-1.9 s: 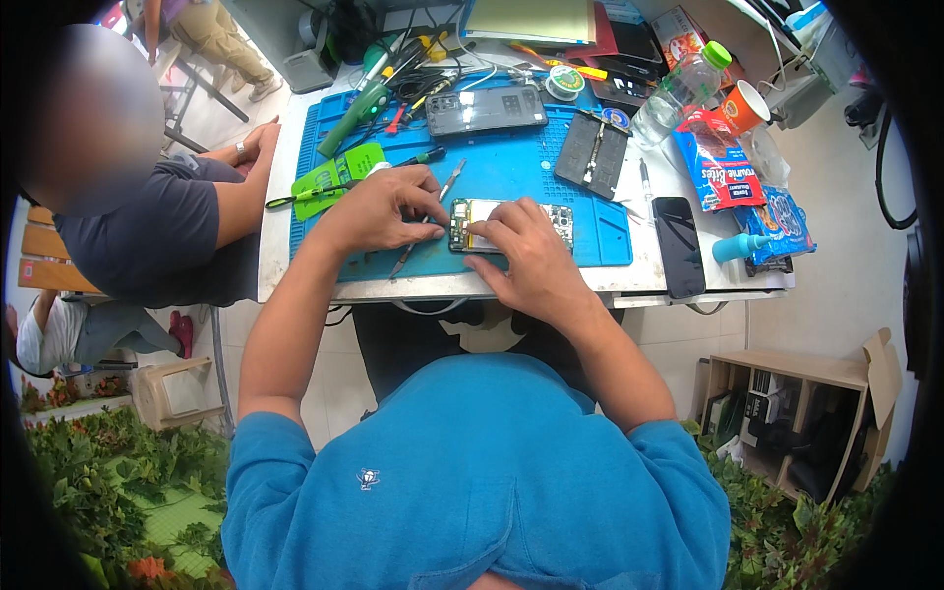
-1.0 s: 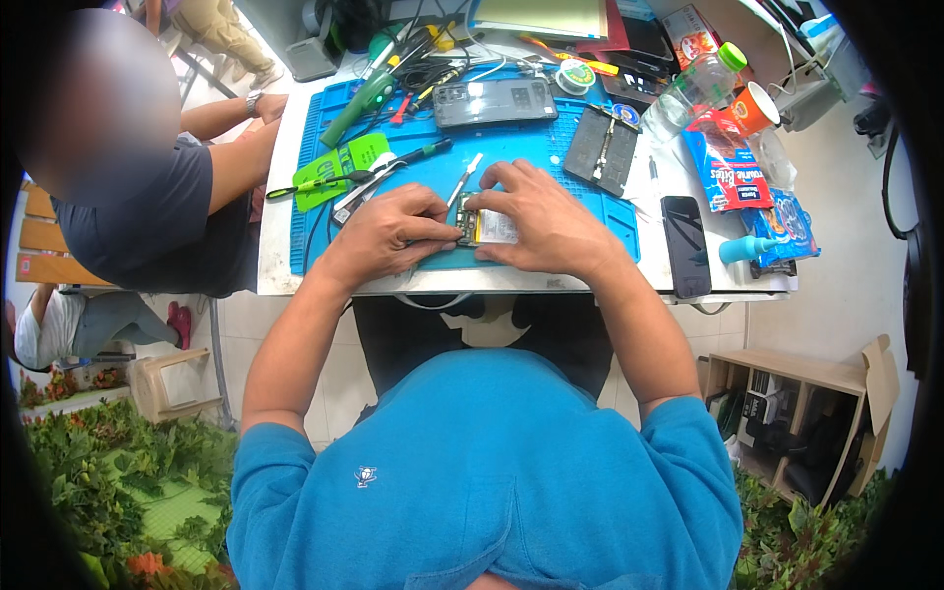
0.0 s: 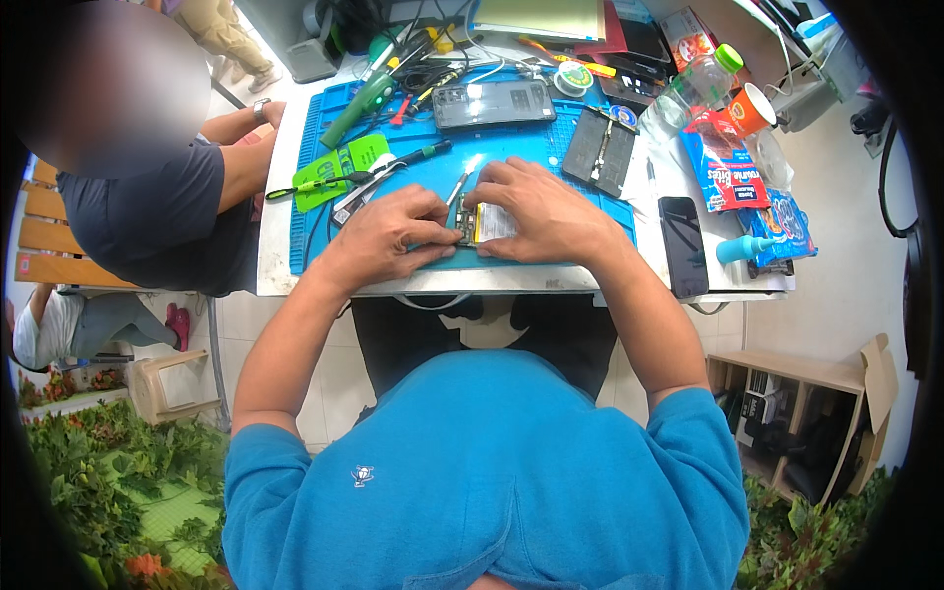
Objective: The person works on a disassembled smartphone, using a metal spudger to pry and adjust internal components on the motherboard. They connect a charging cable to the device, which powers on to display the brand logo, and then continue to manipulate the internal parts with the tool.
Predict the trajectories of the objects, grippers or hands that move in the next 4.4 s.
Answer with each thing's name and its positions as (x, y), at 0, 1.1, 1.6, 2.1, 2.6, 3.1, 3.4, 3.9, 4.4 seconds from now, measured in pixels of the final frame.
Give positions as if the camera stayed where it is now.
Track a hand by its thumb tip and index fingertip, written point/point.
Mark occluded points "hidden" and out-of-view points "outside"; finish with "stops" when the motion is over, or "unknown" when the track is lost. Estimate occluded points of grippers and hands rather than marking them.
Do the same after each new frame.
left hand: (444, 252)/(457, 237) (449, 251)/(459, 236) (444, 251)/(458, 235) (448, 249)/(458, 235) (448, 249)/(456, 232) (449, 248)/(456, 234) (447, 251)/(457, 235) (451, 241)/(462, 187) (454, 250)/(464, 195)
right hand: (489, 246)/(475, 208) (477, 225)/(474, 210) (497, 237)/(479, 227) (499, 250)/(484, 240) (499, 250)/(487, 240) (499, 249)/(489, 238) (499, 250)/(493, 239) stops

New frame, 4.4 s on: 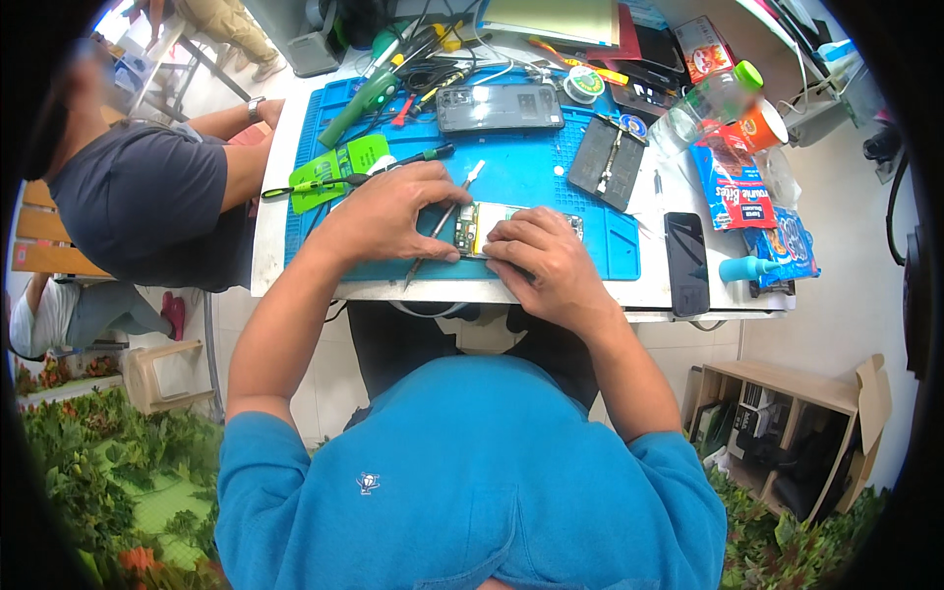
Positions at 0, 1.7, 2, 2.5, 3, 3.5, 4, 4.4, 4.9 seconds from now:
small green circuit board: (466, 229) (465, 229) (464, 230) (461, 231) (447, 233) (444, 225) (449, 231) (441, 217) (446, 229)
left hand: (453, 258)/(465, 202) (447, 252)/(458, 196) (448, 229)/(458, 197) (459, 208)/(443, 201) (442, 206)/(431, 205) (439, 198)/(434, 192) (449, 204)/(445, 200) (441, 184)/(441, 179) (451, 197)/(453, 191)
right hand: (499, 265)/(496, 252) (493, 266)/(486, 209) (494, 265)/(473, 223) (495, 267)/(478, 236) (493, 268)/(493, 233) (496, 269)/(481, 247) (496, 269)/(484, 249) (495, 269)/(473, 238) (486, 265)/(471, 243)

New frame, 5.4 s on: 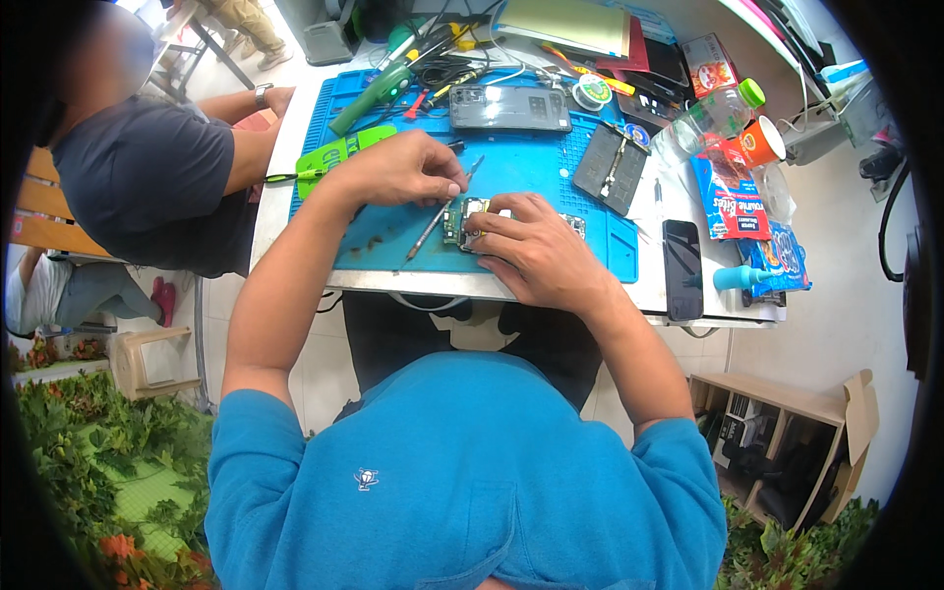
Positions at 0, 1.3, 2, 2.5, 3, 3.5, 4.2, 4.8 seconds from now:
small green circuit board: (453, 221) (469, 223) (471, 225) (472, 226) (476, 223) (462, 215) (469, 225) (470, 225)
left hand: (460, 195)/(459, 191) (469, 198)/(469, 192) (462, 222)/(470, 197) (470, 220)/(473, 196) (457, 258)/(477, 197) (440, 246)/(460, 195) (459, 234)/(467, 197) (471, 226)/(473, 196)

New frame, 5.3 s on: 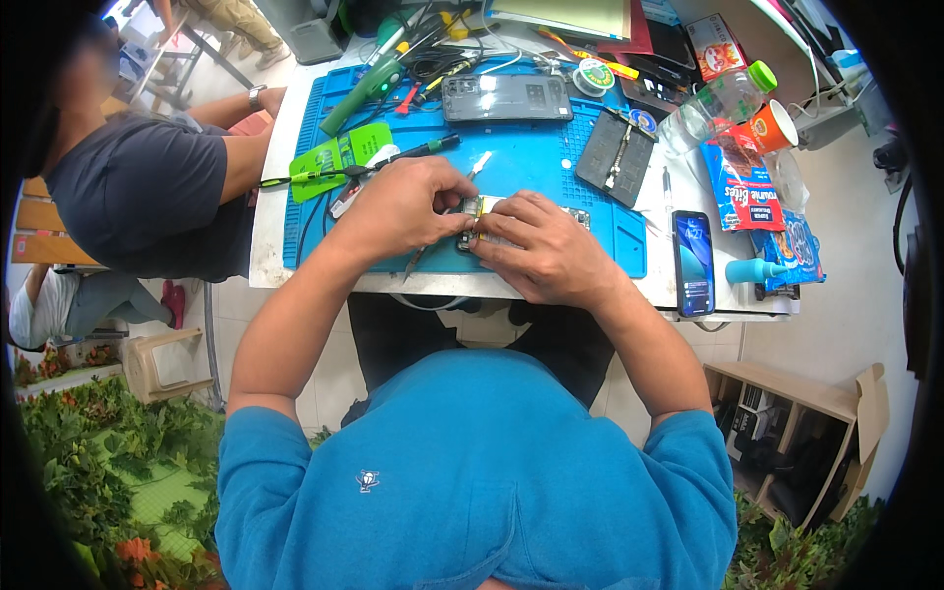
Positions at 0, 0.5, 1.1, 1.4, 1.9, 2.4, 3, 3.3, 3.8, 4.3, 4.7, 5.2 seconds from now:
left hand: (467, 223)/(471, 193) (470, 228)/(468, 191) (465, 227)/(459, 215) (458, 232)/(458, 224) (455, 220)/(456, 208) (452, 213)/(462, 203) (443, 241)/(456, 229) (448, 239)/(454, 229) (447, 239)/(457, 228) (447, 228)/(460, 216) (448, 228)/(463, 218) (457, 217)/(469, 207)
right hand: (498, 260)/(482, 244) (499, 257)/(484, 223) (488, 251)/(488, 204) (479, 254)/(486, 203) (479, 270)/(482, 202) (477, 265)/(479, 202) (475, 263)/(483, 208) (475, 265)/(480, 208) (480, 277)/(482, 209) (480, 274)/(492, 206) (485, 281)/(498, 216) (487, 266)/(502, 206)

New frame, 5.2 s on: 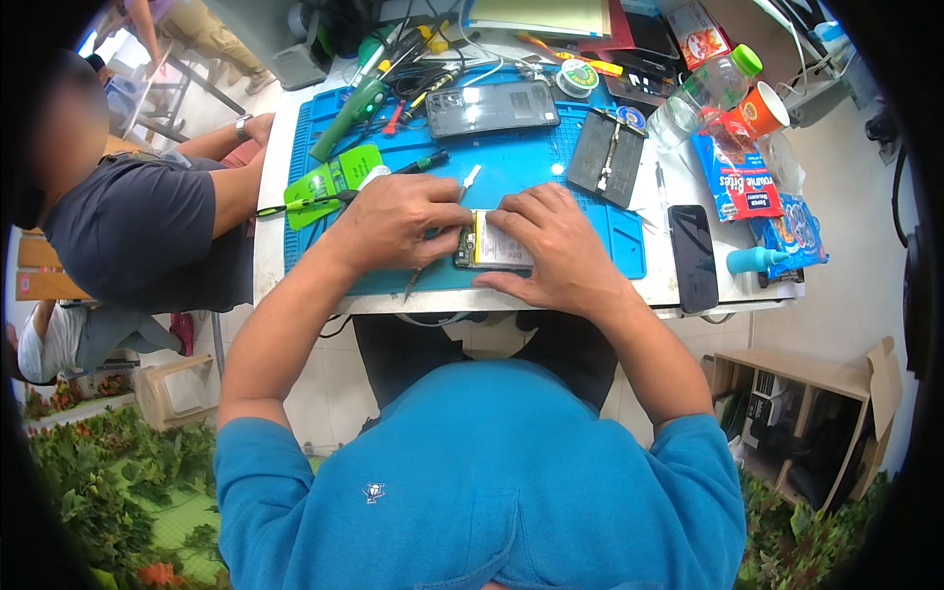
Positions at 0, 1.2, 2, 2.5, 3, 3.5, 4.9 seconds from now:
left hand: (452, 233)/(462, 222) (460, 251)/(463, 227) (459, 255)/(461, 227) (462, 254)/(465, 226) (459, 262)/(462, 228) (459, 258)/(453, 225) (440, 260)/(458, 246)
right hand: (485, 279)/(495, 218) (483, 308)/(485, 258) (481, 311)/(476, 254) (481, 305)/(474, 254) (484, 311)/(477, 257) (484, 305)/(474, 258) (476, 319)/(475, 263)

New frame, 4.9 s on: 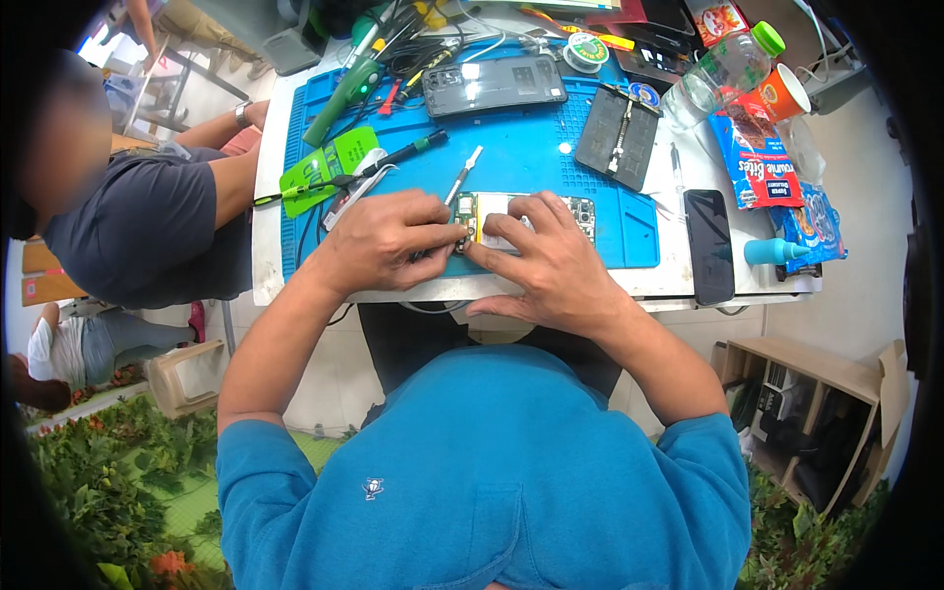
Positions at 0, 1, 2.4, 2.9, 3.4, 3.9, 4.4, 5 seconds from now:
disassembled smartphone: (524, 224) (525, 226) (525, 228) (522, 225) (531, 202) (495, 193) (489, 204) (492, 203)
small green circuit board: (465, 220) (468, 222) (467, 224) (465, 223) (465, 223) (465, 223) (485, 139) (489, 138)
left hand: (441, 247)/(459, 232) (453, 234)/(467, 220) (454, 230)/(466, 219) (441, 202)/(455, 184) (461, 223)/(454, 162) (490, 167)/(479, 101) (492, 158)/(490, 99) (493, 166)/(493, 124)
right hand: (479, 308)/(478, 250) (485, 313)/(479, 251) (488, 309)/(477, 252) (498, 259)/(493, 187) (503, 218)/(516, 159) (521, 151)/(503, 139) (509, 165)/(500, 157) (516, 160)/(507, 152)

